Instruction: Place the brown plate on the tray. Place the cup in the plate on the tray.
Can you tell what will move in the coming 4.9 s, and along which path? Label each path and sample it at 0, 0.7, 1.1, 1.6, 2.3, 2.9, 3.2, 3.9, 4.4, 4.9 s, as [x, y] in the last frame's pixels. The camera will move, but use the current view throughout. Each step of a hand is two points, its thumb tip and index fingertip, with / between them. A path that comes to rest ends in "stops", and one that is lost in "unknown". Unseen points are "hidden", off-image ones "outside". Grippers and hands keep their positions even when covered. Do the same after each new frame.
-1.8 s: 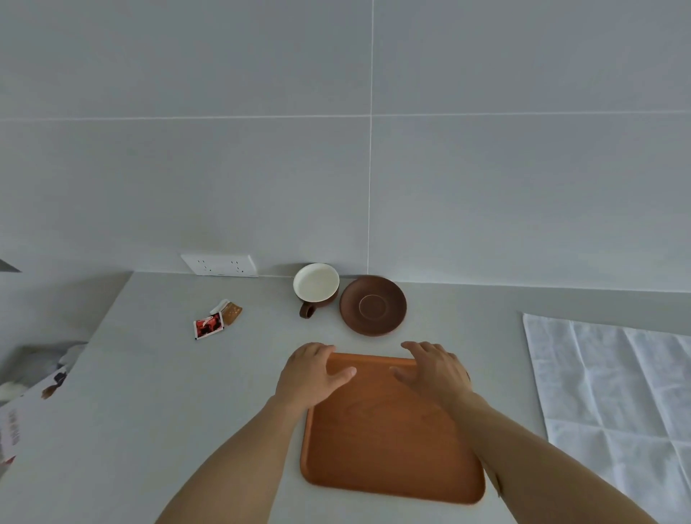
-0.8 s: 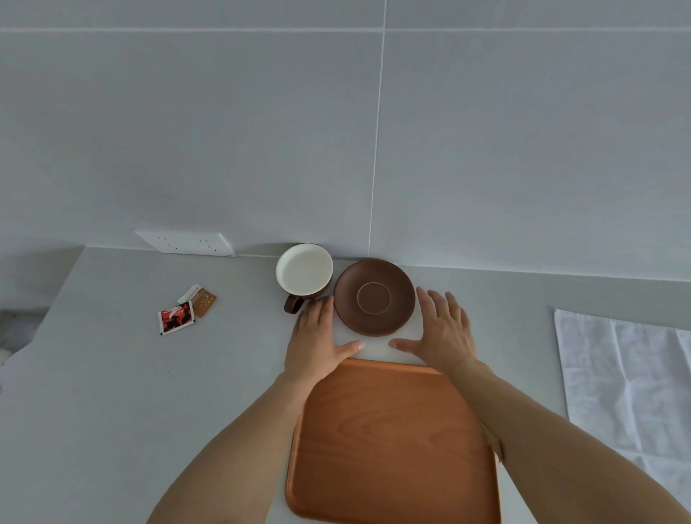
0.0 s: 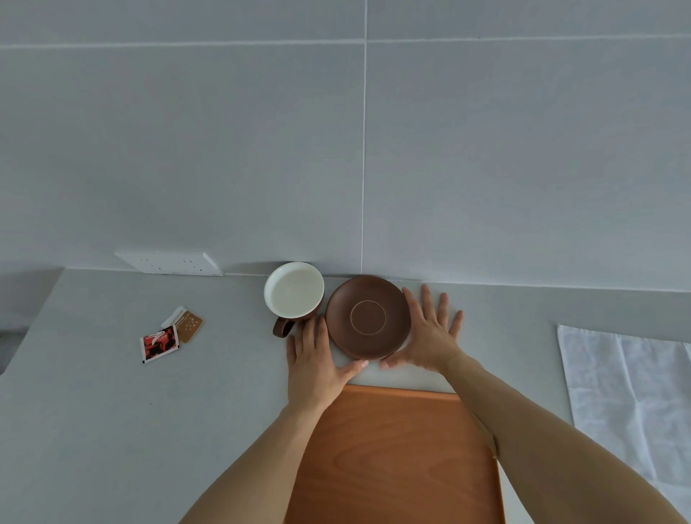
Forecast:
brown saucer plate: [368, 317] [374, 325] [375, 364] [353, 448] [342, 462] [344, 468] stops
left hand: [365, 359]/[320, 316] [369, 367]/[324, 316] [369, 417]/[318, 347] [342, 506]/[294, 418] [330, 523]/[284, 432] outside/[283, 437] [314, 513]/[286, 434] [277, 343]/[264, 325] [287, 317]/[284, 335] [286, 322]/[288, 338]
right hand: [379, 366]/[408, 289] [378, 378]/[415, 302] [373, 427]/[422, 339] outside/[403, 417] outside/[394, 433] outside/[395, 438] outside/[400, 439] [409, 445]/[412, 414] [404, 350]/[422, 314] [395, 345]/[420, 308]

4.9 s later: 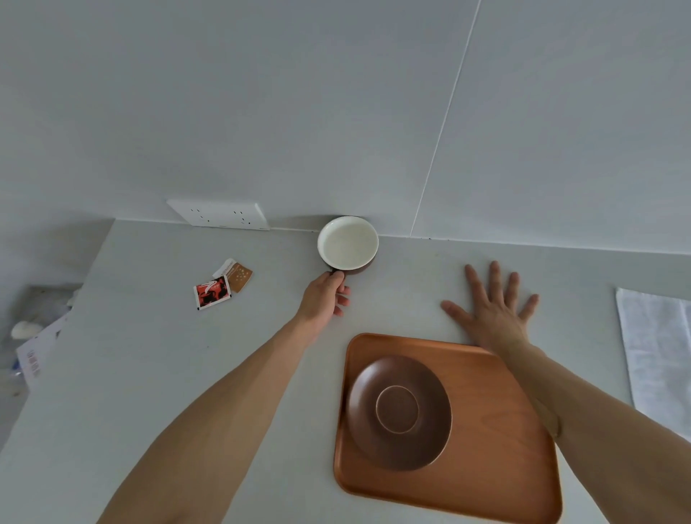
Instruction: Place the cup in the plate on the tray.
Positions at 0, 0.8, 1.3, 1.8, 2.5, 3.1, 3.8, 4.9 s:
brown cup with white interior: [348, 245] [392, 373] [406, 408] [410, 408] [405, 415] stops
left hand: [339, 274]/[342, 290] [352, 395]/[346, 420] [362, 420]/[351, 447] [365, 416]/[355, 423] [361, 398]/[355, 408] [356, 400]/[360, 398] [335, 403]/[332, 382] outside/[670, 466]
right hand: [446, 301]/[471, 267] [446, 302]/[471, 269] [446, 303]/[471, 269] [446, 302]/[470, 270] [446, 303]/[470, 270] [477, 329]/[490, 300] [470, 445]/[472, 440] outside

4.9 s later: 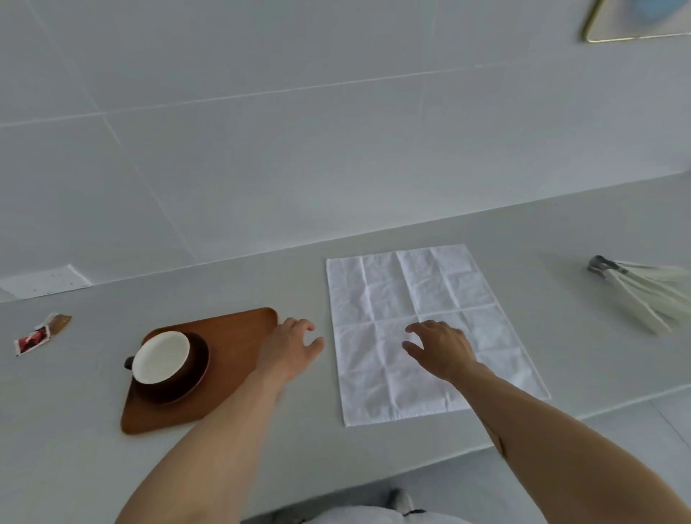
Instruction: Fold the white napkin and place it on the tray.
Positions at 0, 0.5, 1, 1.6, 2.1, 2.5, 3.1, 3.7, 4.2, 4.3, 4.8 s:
white cloth napkin: [419, 321] [419, 321] [419, 321] [426, 356] [421, 359] [419, 347] [408, 323] [405, 324] [404, 317] stops
left hand: [321, 337]/[312, 327] [388, 406]/[375, 375] [367, 460]/[357, 426] [366, 485]/[358, 480] [349, 439]/[350, 445] [334, 362]/[337, 363] [326, 291]/[323, 301] [319, 285]/[318, 293] [339, 293]/[332, 288] [374, 308]/[368, 298] [356, 336]/[343, 317]
right hand: [405, 340]/[408, 326] [485, 396]/[481, 368] [511, 474]/[504, 414] [537, 452]/[527, 444] [534, 423]/[525, 420] [512, 348]/[513, 346] [472, 272]/[469, 270] [461, 267]/[462, 269] [445, 275]/[449, 264] [420, 298]/[421, 285] [440, 321]/[455, 301]

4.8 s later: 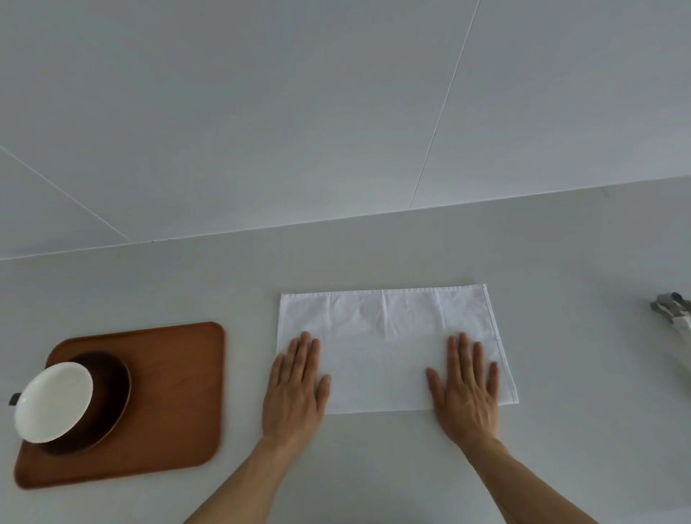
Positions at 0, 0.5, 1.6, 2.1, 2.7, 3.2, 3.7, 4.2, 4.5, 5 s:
white cloth napkin: [391, 349] [391, 349] [455, 346] [435, 343] [443, 346] [443, 346] [443, 346] [447, 344] [462, 350] [459, 371]
left hand: [322, 375]/[310, 342] [298, 363]/[269, 333] [471, 319]/[465, 307] [497, 338]/[484, 331] [460, 344]/[454, 332] [443, 348]/[426, 311] [406, 311]/[396, 284] [403, 299]/[401, 289] [412, 311]/[414, 305] [406, 394]/[407, 387]
right hand: [435, 371]/[460, 339] [468, 382]/[496, 349] [538, 388]/[548, 350] [541, 391]/[548, 352] [522, 361]/[518, 330] [456, 347]/[465, 311] [474, 307]/[474, 275] [474, 296]/[466, 285] [510, 310]/[497, 303] [516, 396]/[511, 385]

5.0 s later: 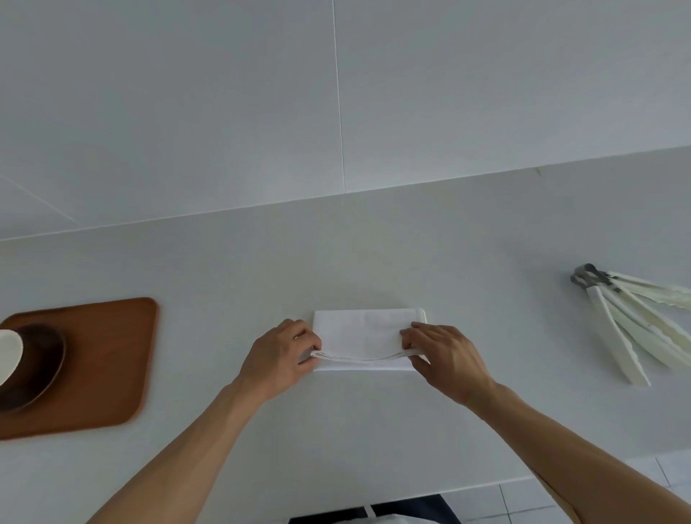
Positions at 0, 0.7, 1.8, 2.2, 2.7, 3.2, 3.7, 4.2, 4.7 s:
white cloth napkin: [368, 339] [369, 345] [367, 347] [369, 348] [372, 347] [405, 343] [403, 345] [401, 345] [394, 345]
left hand: [314, 360]/[314, 353] [315, 381]/[310, 378] [344, 348]/[328, 312] [342, 345]/[317, 324] [338, 338]/[333, 333] [423, 324]/[407, 319] [405, 319]/[403, 317] [400, 313]/[392, 311] [401, 339]/[385, 311]
right hand: [417, 361]/[411, 350] [411, 384]/[412, 370] [392, 342]/[403, 307] [409, 356]/[413, 318] [410, 356]/[414, 319] [428, 357]/[439, 320] [420, 369]/[431, 327] [417, 373]/[430, 327] [406, 326]/[406, 297]

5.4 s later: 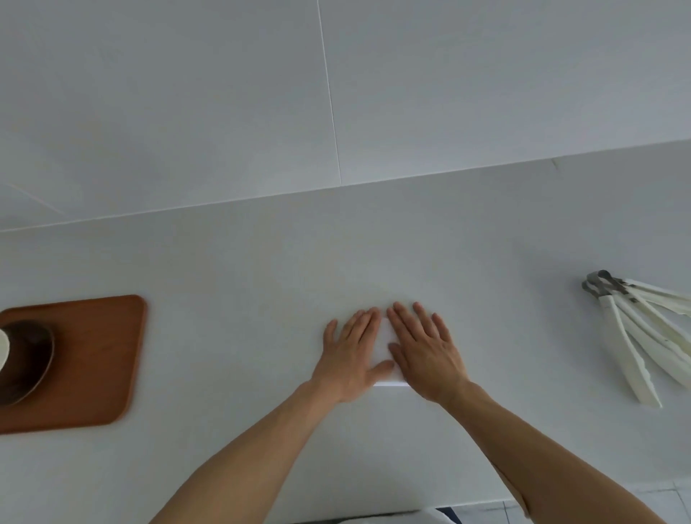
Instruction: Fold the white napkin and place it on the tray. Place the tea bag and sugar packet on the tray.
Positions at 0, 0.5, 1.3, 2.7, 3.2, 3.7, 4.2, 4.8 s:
white cloth napkin: [384, 350] [391, 359] [132, 397] [95, 383] stops
left hand: [389, 356]/[373, 310] [370, 353]/[365, 335] [84, 392]/[82, 371] [66, 398]/[69, 363] [62, 408]/[65, 371] [47, 420]/[54, 387] outside outside
right hand: [390, 343]/[393, 307] [404, 353]/[406, 339] [136, 386]/[134, 366] [104, 394]/[126, 354] [93, 402]/[106, 362] [78, 411]/[99, 369] outside outside

